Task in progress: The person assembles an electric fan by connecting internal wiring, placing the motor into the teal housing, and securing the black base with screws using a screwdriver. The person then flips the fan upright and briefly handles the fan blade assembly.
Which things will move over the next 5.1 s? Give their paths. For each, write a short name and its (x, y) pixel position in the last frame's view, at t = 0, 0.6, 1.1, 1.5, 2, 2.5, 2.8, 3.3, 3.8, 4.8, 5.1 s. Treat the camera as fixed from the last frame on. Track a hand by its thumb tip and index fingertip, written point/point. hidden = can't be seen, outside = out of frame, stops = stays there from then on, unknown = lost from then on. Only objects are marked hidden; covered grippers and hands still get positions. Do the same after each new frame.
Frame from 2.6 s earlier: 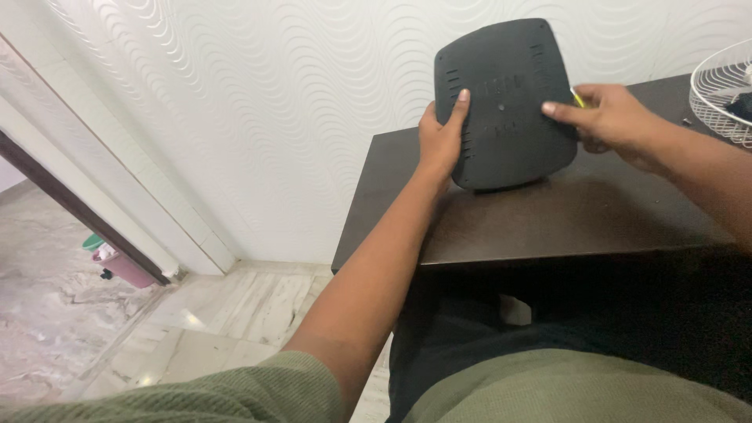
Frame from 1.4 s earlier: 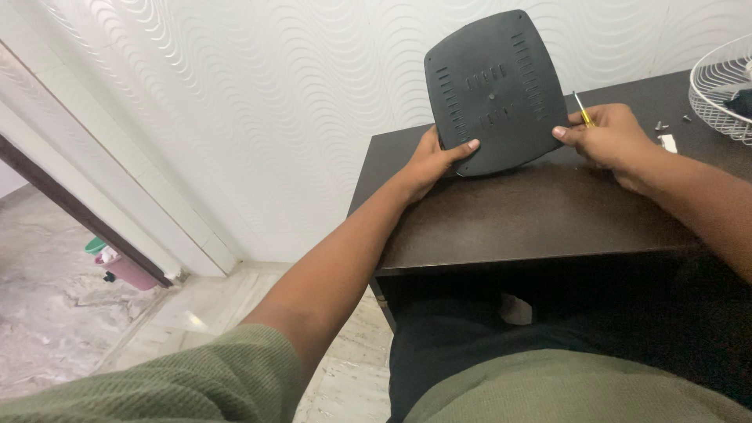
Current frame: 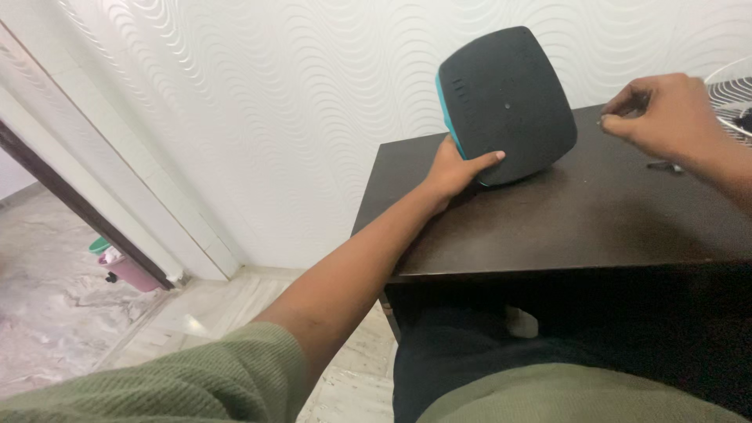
teal fan stand with black base plate: (505, 106) (518, 101) (512, 96) (517, 97) (521, 99) (514, 103) stops
small silver screw: (600, 122) (552, 154) (541, 166) (536, 176) stops
left hand: (501, 157)/(472, 137) (532, 145)/(501, 125) (523, 138)/(496, 126) (531, 145)/(506, 131) (533, 150)/(504, 128) (531, 151)/(498, 129) stops
right hand: (613, 126)/(619, 118) (560, 152)/(556, 145) (544, 170)/(544, 159) (542, 176)/(549, 165) (543, 179)/(546, 166) (544, 175)/(546, 166) (540, 179)/(552, 173) (543, 178)/(545, 168) (542, 182)/(548, 174) stops

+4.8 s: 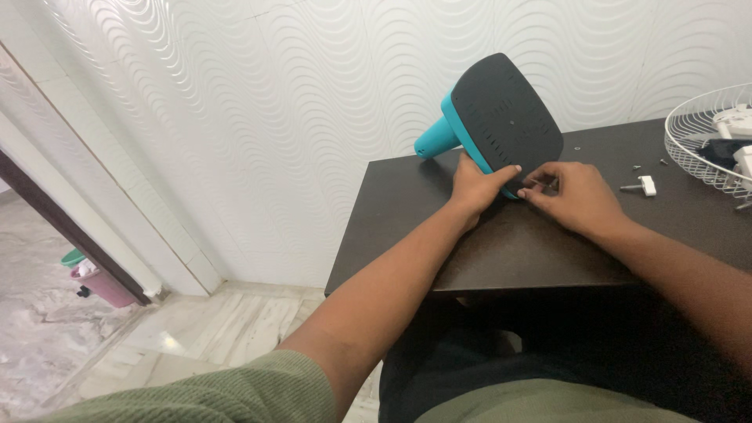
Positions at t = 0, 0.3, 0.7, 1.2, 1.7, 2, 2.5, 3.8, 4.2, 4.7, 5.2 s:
yellow screwdriver: hidden hidden hidden (561, 178) (562, 188) (560, 181) (579, 170) (573, 178) (572, 178) (566, 186) (565, 181)
right hand: (525, 195)/(531, 186) (524, 195)/(531, 188) (524, 195)/(531, 186) (556, 186)/(555, 158) (558, 189)/(563, 184) (560, 185)/(576, 185) (571, 175)/(572, 162) (563, 183)/(572, 174) (560, 184)/(573, 181) (561, 198)/(565, 181) (559, 190)/(568, 170)

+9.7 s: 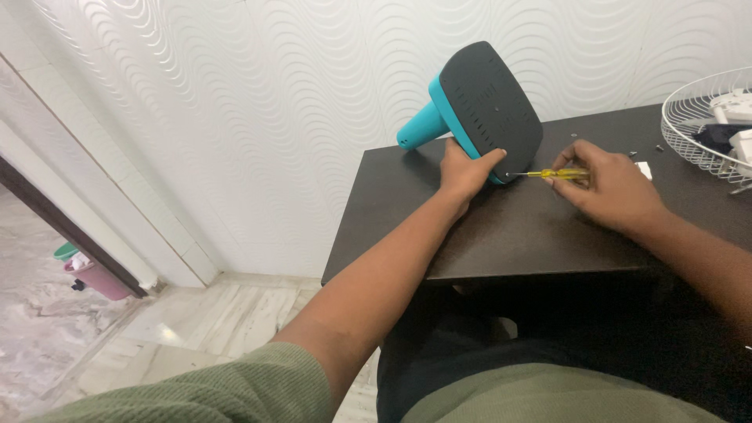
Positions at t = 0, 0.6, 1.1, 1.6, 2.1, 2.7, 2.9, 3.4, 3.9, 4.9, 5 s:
right hand: (551, 184)/(563, 170) (544, 184)/(557, 173) (545, 185)/(559, 172) (546, 188)/(557, 177) (542, 191)/(549, 178) (537, 186)/(543, 174) (531, 180)/(545, 173) (531, 182)/(542, 170) (531, 183)/(532, 169) (523, 178)/(529, 172) (523, 178)/(530, 173)

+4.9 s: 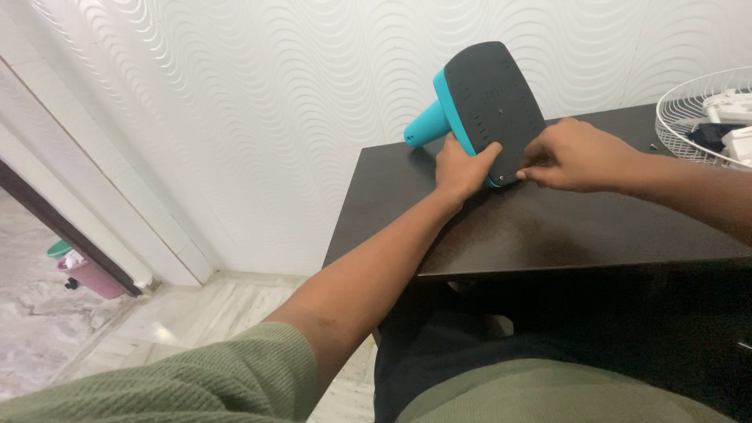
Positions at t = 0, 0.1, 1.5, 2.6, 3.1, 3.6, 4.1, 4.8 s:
teal fan stand with black base plate: (488, 113) (487, 112) (500, 114) (497, 116) (465, 114) (472, 117) (478, 117) (485, 116)
small silver screw: (502, 177) (502, 178) (470, 176) stops
small silver screw: (629, 153) (629, 153) (629, 153) hidden (539, 148) (527, 160) (526, 164) (533, 162)
left hand: (498, 146)/(470, 135) (497, 145)/(470, 135) (505, 150)/(479, 124) (489, 133)/(472, 132) (436, 122)/(432, 132) (461, 127)/(441, 135) (467, 128)/(449, 133) (465, 123)/(449, 125)
right hand: (523, 177)/(529, 171) (522, 177)/(529, 172) (547, 199)/(563, 188) (637, 162)/(639, 156) (548, 148)/(538, 145) (535, 164)/(533, 156) (531, 166)/(532, 160) (537, 167)/(543, 163)

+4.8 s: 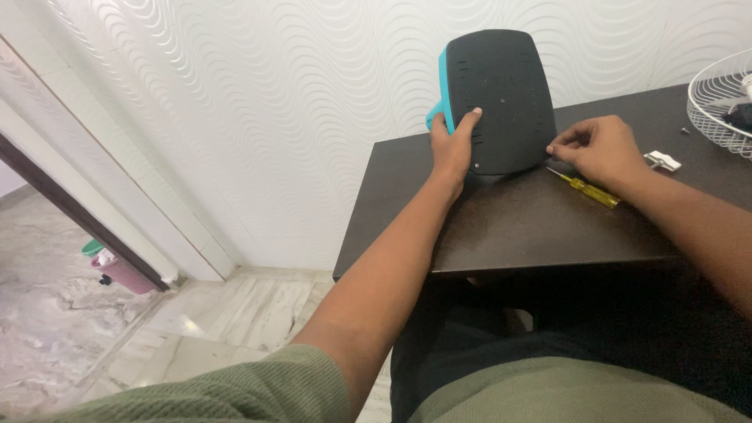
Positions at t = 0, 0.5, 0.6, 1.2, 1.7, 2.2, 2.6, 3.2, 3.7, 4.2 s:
yellow screwdriver: (586, 188) (586, 188) (586, 188) (586, 188) (586, 188) (586, 188) (586, 188) (583, 144) (603, 124) (599, 132)
right hand: (553, 154)/(559, 150) (561, 155)/(559, 146) (560, 153)/(561, 147) (559, 152)/(564, 148) (558, 154)/(563, 147) (559, 155)/(563, 149) (556, 148)/(574, 153) (592, 155)/(597, 148) (605, 130)/(602, 126) (600, 126)/(606, 128)

